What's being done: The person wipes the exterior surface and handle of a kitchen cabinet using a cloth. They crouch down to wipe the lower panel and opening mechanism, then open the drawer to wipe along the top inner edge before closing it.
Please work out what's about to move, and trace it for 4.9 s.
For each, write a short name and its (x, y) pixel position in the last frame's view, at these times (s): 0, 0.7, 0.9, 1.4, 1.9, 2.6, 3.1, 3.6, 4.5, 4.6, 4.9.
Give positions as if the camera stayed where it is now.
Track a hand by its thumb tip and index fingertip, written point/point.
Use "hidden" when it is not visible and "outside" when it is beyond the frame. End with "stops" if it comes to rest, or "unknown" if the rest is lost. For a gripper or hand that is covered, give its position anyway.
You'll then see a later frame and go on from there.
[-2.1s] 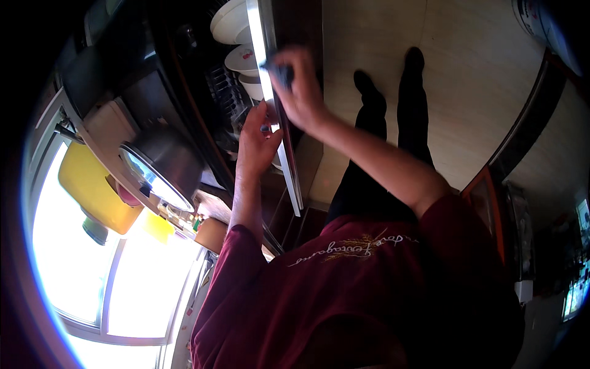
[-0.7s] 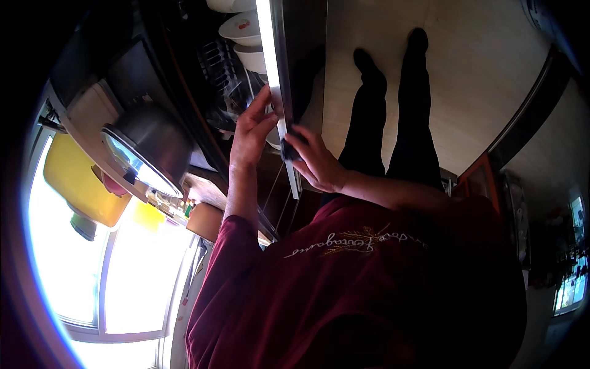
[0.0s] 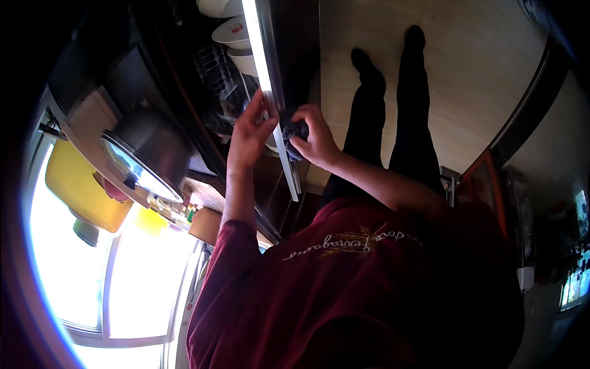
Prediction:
dark gray cleaning cloth: (295, 133) (287, 26) outside outside (285, 23) outside (278, 27) outside (277, 10) outside hidden
maroon dish drawer with silver handle: (280, 69) (275, 57) (275, 55) (274, 51) (274, 47) (271, 46) (272, 47) (272, 46) (278, 48) (281, 44) (281, 39)
left hand: (276, 120)/(263, 87) (283, 115)/(274, 94) (283, 113)/(275, 95) (281, 110)/(272, 100) (282, 115)/(273, 104) (279, 116)/(272, 101) (280, 116)/(272, 104) (281, 115)/(273, 103) (283, 114)/(274, 107) (285, 115)/(277, 106) (285, 110)/(277, 99)
right hand: (294, 133)/(295, 115) (274, 38)/(291, 11) outside outside (271, 34)/(286, 8) outside (275, 37)/(274, 12) outside (278, 34)/(272, 5) (258, 3)/outside unknown

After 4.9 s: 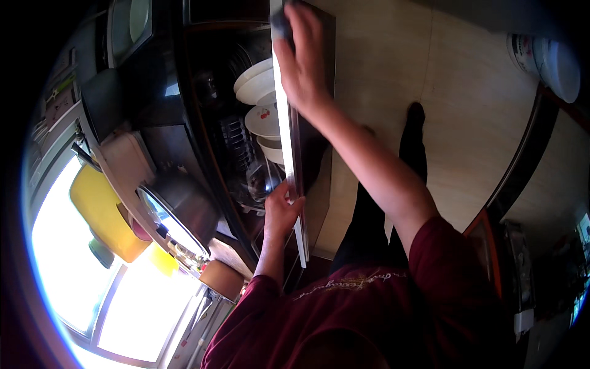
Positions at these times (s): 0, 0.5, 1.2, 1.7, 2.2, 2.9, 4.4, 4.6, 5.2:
dark gray cleaning cloth: (281, 25) (273, 34) (280, 160) (283, 185) (270, 53) (276, 34) (251, 65) (266, 116) (263, 105)
maroon dish drawer with silver handle: (301, 137) (296, 138) (289, 128) (290, 120) (284, 128) (285, 154) (268, 144) (269, 142) (271, 149)
left hand: (302, 198)/(296, 188) (298, 200)/(293, 186) (292, 199)/(286, 185) (284, 223)/(279, 209) (289, 220)/(276, 205) (285, 219)/(276, 204) (269, 215)/(258, 210) stops
right hand: (279, 43)/(286, 11) (277, 47)/(277, 15) (286, 161)/(274, 143) (290, 198)/(279, 181) (263, 49)/(262, 34) (278, 38)/(269, 23) (249, 62)/(247, 60) (253, 114)/(249, 113) (247, 106)/(241, 111)

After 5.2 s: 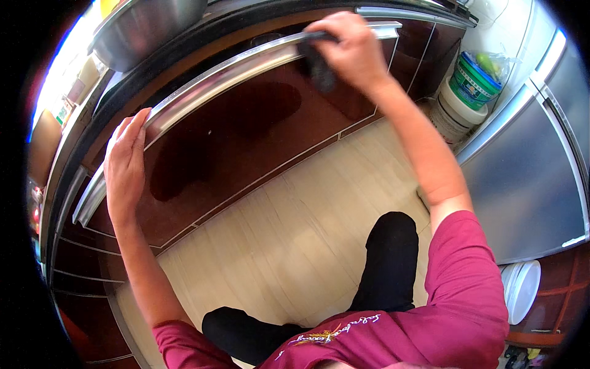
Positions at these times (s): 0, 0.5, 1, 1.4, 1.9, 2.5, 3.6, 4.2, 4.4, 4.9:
dark gray cleaning cloth: (317, 57) (259, 80) (326, 56) (370, 43) (276, 79) (240, 106) (204, 127) (144, 180) (181, 138) (121, 209)
maroon dish drawer with silver handle: (245, 97) (253, 93) (253, 91) (251, 92) (246, 93) (243, 98) (202, 139) (177, 158) (170, 158) (175, 150)
left hand: (139, 126)/(145, 110) (142, 122)/(146, 107) (139, 122)/(146, 106) (141, 122)/(147, 106) (136, 123)/(141, 107) (148, 116)/(154, 100) (87, 181)/(90, 174) (90, 177)/(94, 164) (75, 189)/(87, 185) (77, 202)/(80, 186)
right hand: (316, 38)/(313, 30) (239, 63)/(235, 56) (297, 43)/(300, 31) (361, 20)/(358, 14) (252, 54)/(245, 44) (187, 98)/(190, 83) (166, 110)/(181, 92) (108, 179)/(108, 156) (157, 124)/(152, 99) (90, 203)/(72, 192)

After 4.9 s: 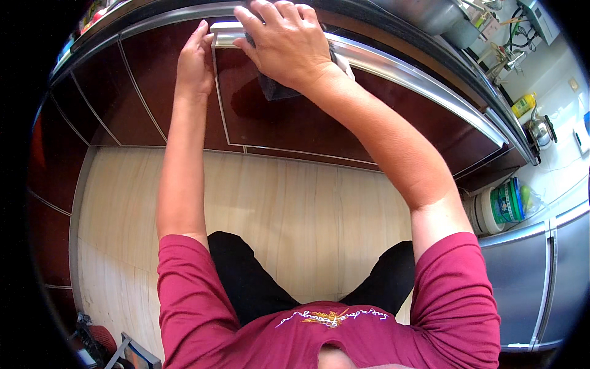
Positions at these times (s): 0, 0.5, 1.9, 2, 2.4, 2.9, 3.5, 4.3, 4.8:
dark gray cleaning cloth: (277, 77) (376, 87) (319, 68) (424, 97) (330, 77) (255, 69) (435, 105) (389, 89) (310, 70)
left hand: (201, 23)/(214, 17) (209, 25)/(223, 19) (211, 29)/(227, 25) (212, 29)/(225, 28) (211, 31)/(227, 29) (206, 34)/(227, 28) (219, 33)/(224, 31) (217, 34)/(224, 30) (217, 32)/(230, 30)
right hand: (245, 38)/(242, 7) (369, 60)/(374, 21) (318, 46)/(320, 6) (412, 81)/(428, 51) (308, 40)/(320, 3) (238, 34)/(227, 1) (433, 89)/(458, 99) (377, 105)/(384, 79) (336, 78)/(317, 55)

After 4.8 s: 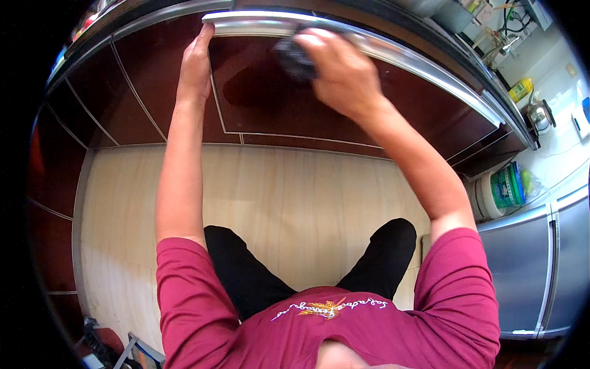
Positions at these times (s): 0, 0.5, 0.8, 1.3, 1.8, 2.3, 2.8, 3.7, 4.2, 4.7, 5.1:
dark gray cleaning cloth: (300, 54) (254, 47) (366, 70) (267, 55) (242, 54) (378, 72) (209, 46) (326, 51) (482, 118) (441, 83) (454, 85)
maroon dish drawer with silver handle: (337, 71) (346, 69) (340, 74) (341, 73) (336, 70) (346, 78) (339, 84) (348, 79) (344, 78) (390, 89) (391, 90)
left hand: (207, 24)/(220, 21) (200, 25)/(213, 19) (201, 25)/(206, 22) (195, 30)/(211, 22) (186, 33)/(210, 26) (177, 34)/(216, 25) (170, 36)/(206, 30) (185, 19)/(194, 17) (177, 20)/(187, 20) (380, 41)/(357, 37) (381, 44)/(359, 39)
right hand: (326, 61)/(306, 38) (284, 60)/(259, 38) (372, 80)/(365, 57) (295, 64)/(279, 42) (267, 64)/(251, 44) (372, 82)/(370, 64) (217, 63)/(203, 49) (330, 68)/(324, 58) (483, 122)/(488, 113) (445, 86)/(459, 75) (453, 87)/(456, 72)

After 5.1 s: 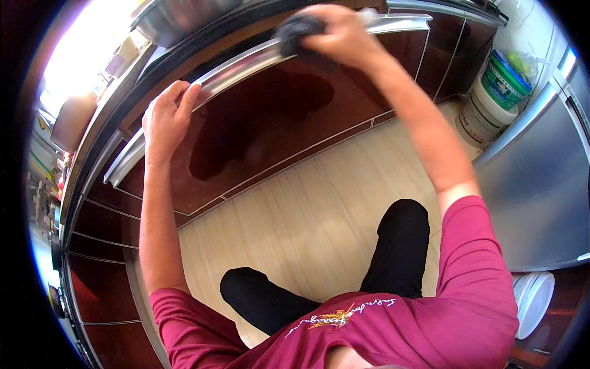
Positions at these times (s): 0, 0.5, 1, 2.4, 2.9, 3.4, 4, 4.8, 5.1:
dark gray cleaning cloth: (302, 37) (332, 34) (382, 24) (348, 30) (287, 70) (380, 36) (341, 24) (377, 40) (324, 50)
maroon dish drawer with silver handle: (252, 101) (252, 98) (258, 88) (263, 89) (261, 96) (265, 93) (264, 94) (269, 94) (270, 94)
right hand: (302, 40)/(293, 22) (331, 37)/(328, 20) (379, 20)/(379, 6) (361, 22)/(360, 9) (290, 86)/(280, 75) (374, 38)/(382, 21) (338, 27)/(344, 13) (374, 30)/(371, 20) (333, 33)/(333, 24)

